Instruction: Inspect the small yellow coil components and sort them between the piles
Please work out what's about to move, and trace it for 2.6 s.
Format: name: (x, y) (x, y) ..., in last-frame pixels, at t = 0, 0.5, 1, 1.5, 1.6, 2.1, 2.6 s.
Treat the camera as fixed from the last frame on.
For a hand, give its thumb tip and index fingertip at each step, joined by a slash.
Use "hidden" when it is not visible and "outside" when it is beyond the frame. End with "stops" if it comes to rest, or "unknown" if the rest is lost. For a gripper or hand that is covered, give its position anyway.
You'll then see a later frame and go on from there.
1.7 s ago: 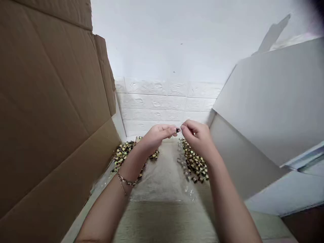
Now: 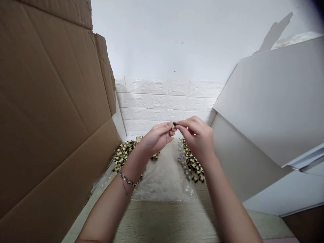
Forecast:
small yellow and black coil: (174, 126) (174, 127) (173, 126) (171, 125) (171, 125) (168, 122) (173, 124)
left hand: (173, 122)/(175, 127) (174, 123)/(175, 128) (174, 124)/(175, 129) (170, 121)/(172, 125) (170, 121)/(172, 125) (167, 118)/(171, 123) (171, 121)/(175, 124)
right hand: (179, 126)/(175, 126) (179, 127)/(175, 125) (178, 127)/(173, 126) (175, 128)/(172, 124) (175, 127)/(172, 123) (168, 132)/(169, 121) (173, 128)/(173, 123)

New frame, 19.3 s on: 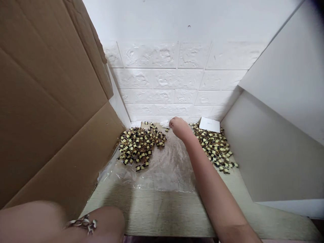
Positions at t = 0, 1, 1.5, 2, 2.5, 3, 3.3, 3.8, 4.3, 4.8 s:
small yellow and black coil: (167, 130) (168, 125) (168, 117) (179, 104) (173, 106) (173, 106) (171, 107) (172, 113) (174, 108) (174, 108)
right hand: (173, 125)/(170, 127) (175, 120)/(173, 124) (176, 113)/(173, 116) (190, 103)/(185, 106) (186, 105)/(180, 108) (186, 106)/(181, 111) (180, 112)/(177, 119) (178, 113)/(174, 113) (181, 104)/(180, 107) (182, 102)/(177, 104)

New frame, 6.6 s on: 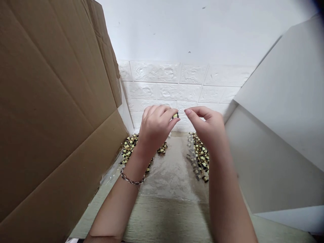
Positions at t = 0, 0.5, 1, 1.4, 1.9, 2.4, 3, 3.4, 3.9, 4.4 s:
right hand: (188, 111)/(185, 114) (186, 113)/(184, 116) (192, 109)/(189, 112) (197, 111)/(193, 112) (191, 116)/(188, 117) stops

